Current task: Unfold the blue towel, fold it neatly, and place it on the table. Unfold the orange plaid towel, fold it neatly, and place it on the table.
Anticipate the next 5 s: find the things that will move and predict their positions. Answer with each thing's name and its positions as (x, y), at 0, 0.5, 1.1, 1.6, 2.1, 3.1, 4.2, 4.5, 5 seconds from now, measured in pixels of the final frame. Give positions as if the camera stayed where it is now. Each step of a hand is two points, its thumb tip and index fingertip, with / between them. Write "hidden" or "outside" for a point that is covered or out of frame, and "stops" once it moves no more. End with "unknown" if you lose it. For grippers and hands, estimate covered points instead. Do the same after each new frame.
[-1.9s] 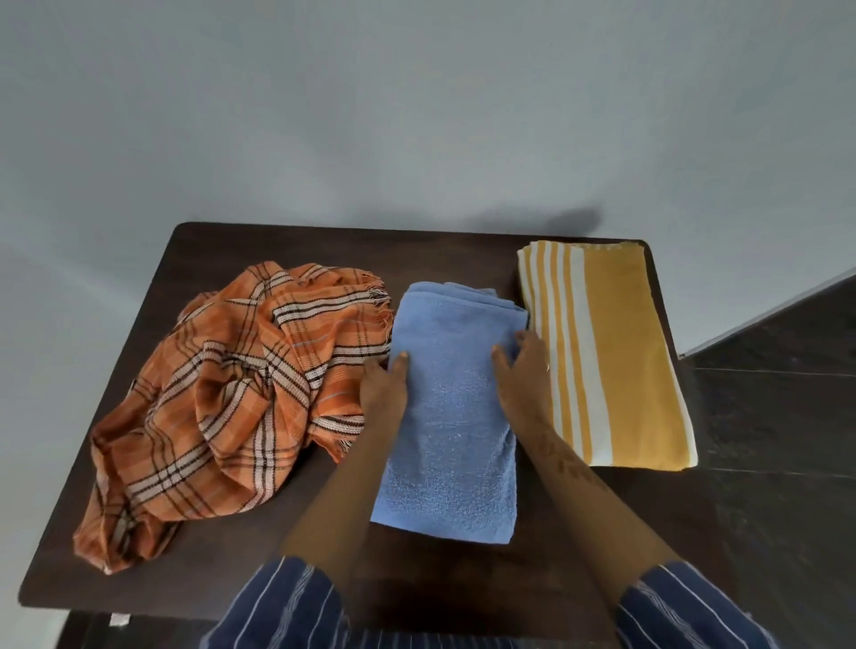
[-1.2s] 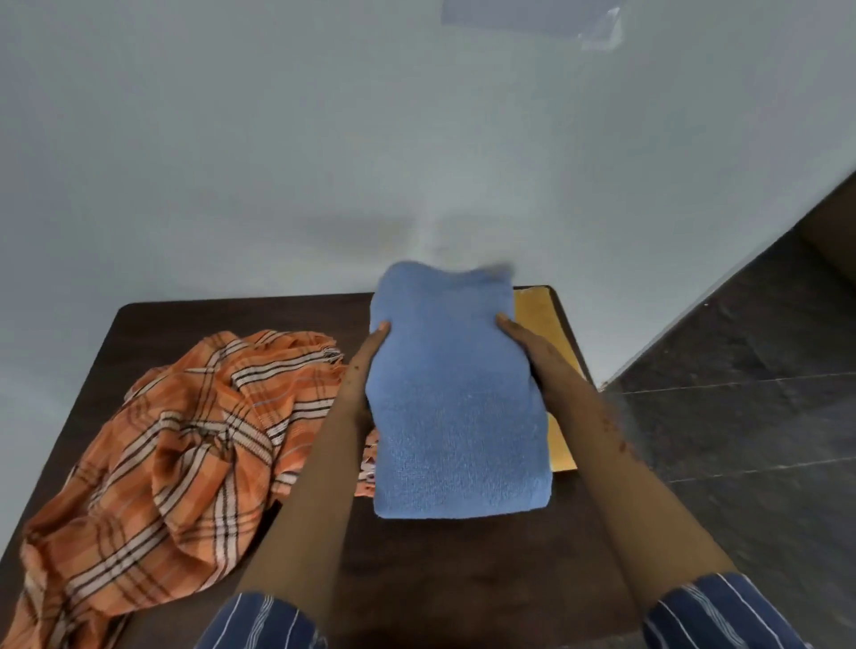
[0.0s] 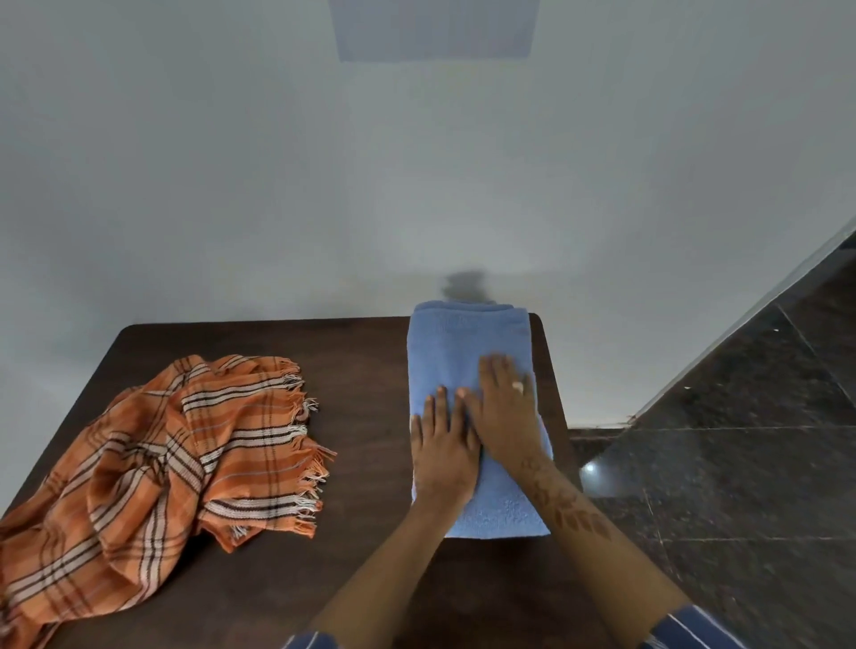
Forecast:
orange plaid towel: (163, 468) (163, 468) (162, 476) (134, 464) (108, 461) (124, 470) (185, 461) (188, 436) (208, 410)
left hand: (474, 423)/(456, 386) (330, 451)/(337, 438) (136, 545)/(142, 523) outside outside outside (75, 421)/(69, 414) (28, 341)/(44, 374) (75, 369)/(96, 388)
right hand: (467, 383)/(485, 374) (392, 406)/(400, 385) (218, 501)/(218, 486) (52, 402)/(75, 323) outside/(25, 389) (196, 469)/(198, 476) (178, 348)/(177, 347) (196, 266)/(190, 273) (176, 207)/(169, 173)

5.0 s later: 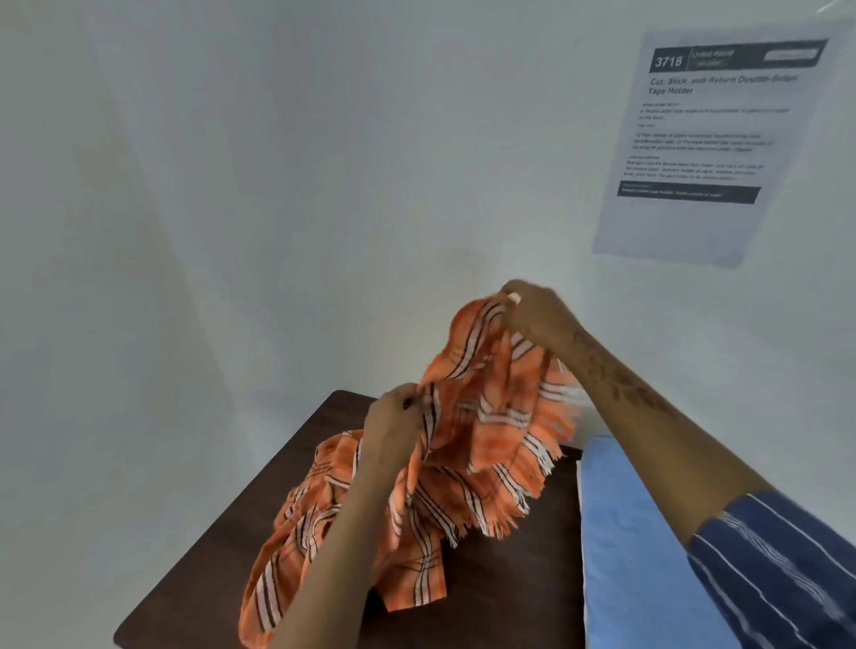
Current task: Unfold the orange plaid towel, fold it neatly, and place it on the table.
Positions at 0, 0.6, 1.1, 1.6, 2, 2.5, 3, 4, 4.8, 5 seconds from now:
orange plaid towel: (435, 462) (433, 482) (441, 452) (477, 455) (465, 477) (459, 487) (440, 515) (450, 471) (482, 510) (479, 511)
left hand: (423, 395)/(426, 411) (455, 441)/(447, 441) (427, 395)/(381, 369) (436, 360)/(451, 356) (452, 334)/(470, 334) (389, 473)/(372, 454) (443, 392)/(443, 409) (458, 419)/(396, 366) (502, 441)/(484, 438) (467, 465)/(460, 463)
right hand: (508, 318)/(502, 299) (467, 337)/(466, 337) (503, 303)/(501, 324) (580, 311)/(584, 310) (474, 369)/(485, 375) (538, 335)/(545, 352) (446, 464)/(443, 441) (534, 345)/(544, 370) (513, 362)/(562, 386) (526, 365)/(568, 385)

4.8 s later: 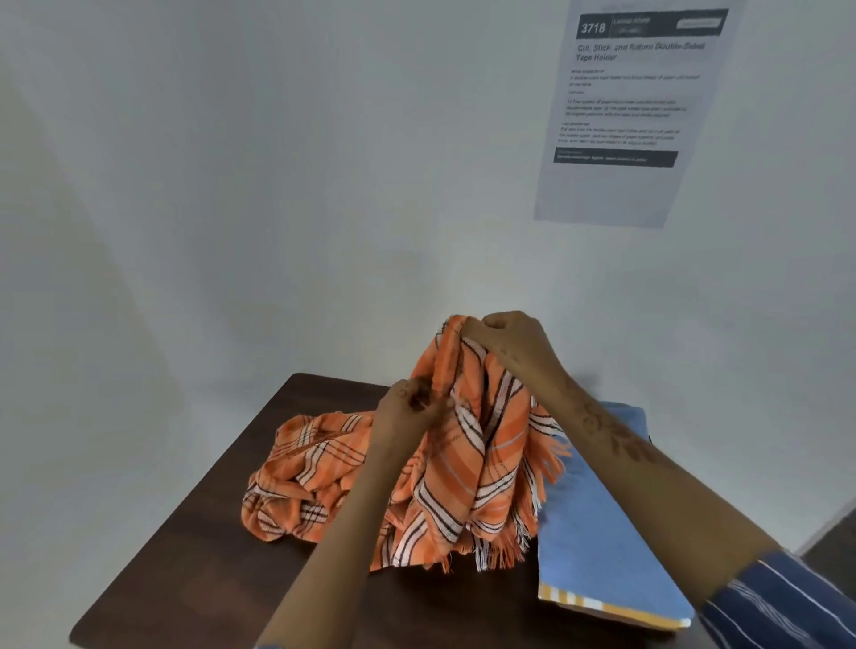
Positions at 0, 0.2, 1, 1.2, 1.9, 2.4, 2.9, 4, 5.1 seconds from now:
orange plaid towel: (435, 462) (433, 464) (408, 471) (407, 465) (380, 472) (380, 476) (384, 470) (494, 353) (506, 431)
left hand: (453, 399)/(437, 398) (422, 425)/(416, 424) (410, 435)/(391, 421) (372, 466)/(357, 462) (449, 491)/(448, 475) (456, 506)/(462, 501) (460, 454)/(462, 444) (500, 209)/(479, 200) (529, 325)/(505, 304)
right hand: (457, 320)/(502, 339) (470, 323)/(509, 339) (427, 355)/(436, 367) (469, 339)/(479, 339) (468, 483)/(475, 462) (464, 508)/(468, 479) (465, 468)/(460, 422) (590, 83)/(573, 59) (591, 133)/(574, 128)

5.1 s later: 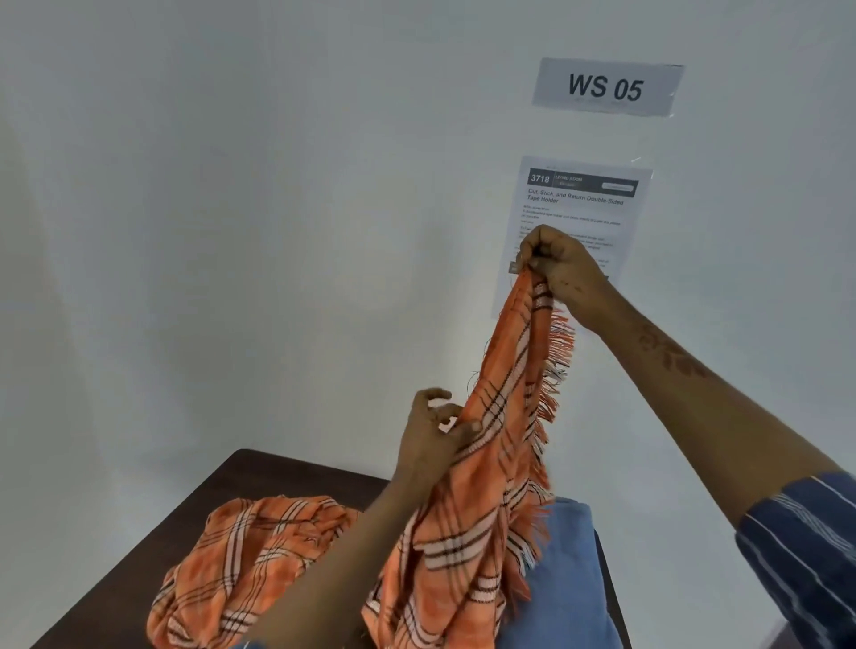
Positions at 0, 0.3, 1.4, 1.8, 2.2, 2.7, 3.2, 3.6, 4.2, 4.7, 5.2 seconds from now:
orange plaid towel: (455, 529) (453, 533) (412, 559) (406, 565) (409, 570) (404, 585) (415, 561) (418, 555) (409, 559) (389, 529) (359, 600)
left hand: (481, 421)/(460, 399) (470, 434)/(468, 439) (363, 490)/(359, 488) (419, 447)/(422, 447) (384, 520)/(383, 496) (397, 487)/(397, 461) (350, 554)/(358, 545) (322, 542)/(327, 542) (261, 496)/(276, 499) (284, 496)/(273, 499) (366, 552)/(361, 544)
right hand: (535, 263)/(522, 261) (550, 281)/(537, 276) (480, 390)/(492, 385) (425, 458)/(434, 453) (434, 440)/(441, 427) (415, 502)/(417, 484) (454, 404)/(459, 394) (466, 400)/(474, 394) (486, 472)/(494, 461) (415, 392)/(429, 366) (375, 548)/(365, 536)

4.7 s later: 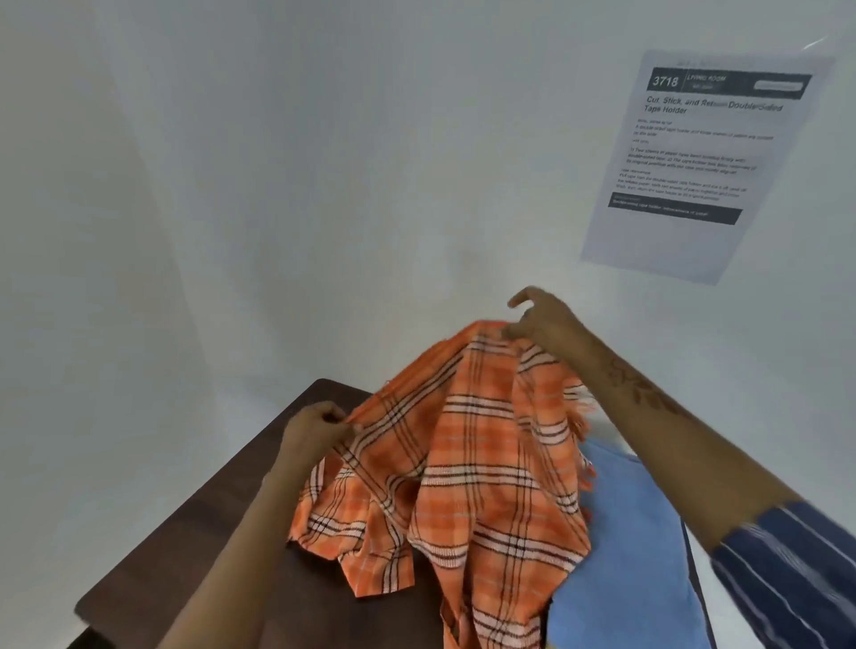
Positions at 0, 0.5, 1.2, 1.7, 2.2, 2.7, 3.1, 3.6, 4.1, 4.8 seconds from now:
orange plaid towel: (461, 468) (431, 528) (431, 527) (427, 472) (389, 454) (362, 322) (354, 335) (372, 321) (383, 311) (388, 334)
left hand: (361, 426)/(351, 427) (438, 486)/(433, 478) (432, 486)/(431, 474) (376, 484)/(375, 474) (348, 425)/(353, 411) (252, 136)/(258, 150) (225, 141)/(243, 149) (249, 110)/(245, 120) (265, 77)/(272, 87) (267, 108)/(280, 118)
right hand: (494, 335)/(510, 308) (446, 483)/(437, 471) (442, 477)/(431, 472) (462, 345)/(446, 335) (468, 258)/(446, 246) (488, 115)/(454, 115) (438, 177)/(446, 179) (492, 157)/(496, 144) (505, 141)/(502, 155) (499, 165)/(493, 175)

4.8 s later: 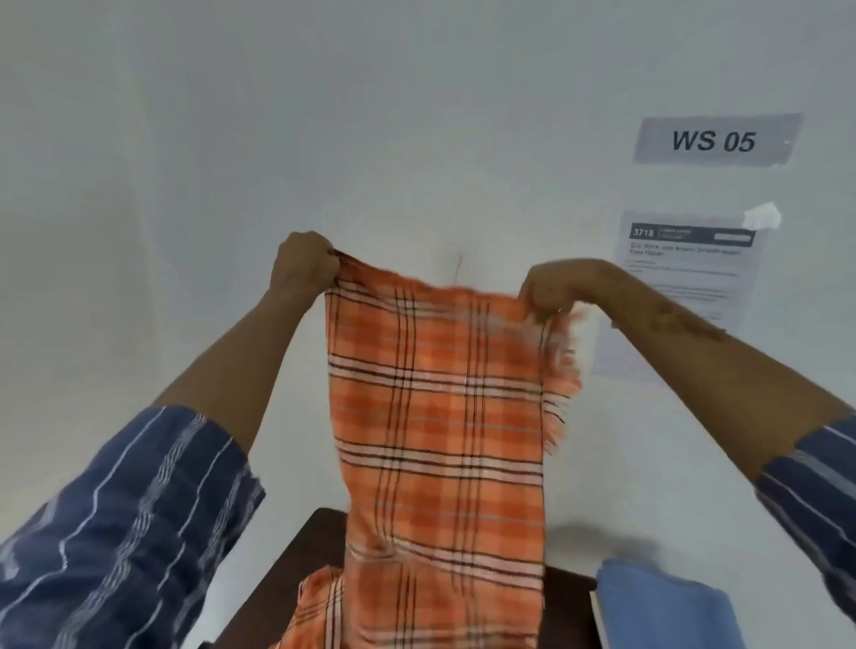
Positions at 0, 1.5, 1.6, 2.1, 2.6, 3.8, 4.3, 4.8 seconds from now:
orange plaid towel: (441, 475) (436, 487) (435, 484) (437, 466) (469, 436) (473, 477) (480, 486) (486, 494)
left hand: (320, 265)/(328, 272) (354, 279)/(376, 267) (353, 279)/(377, 266) (455, 286)/(454, 289) (434, 258)/(431, 259) (457, 293)/(431, 280) unknown
right hand: (537, 312)/(530, 319) (489, 370)/(446, 363) (493, 372)/(446, 364) (488, 288)/(484, 280) (505, 283)/(514, 274) (505, 310)/(503, 308) unknown

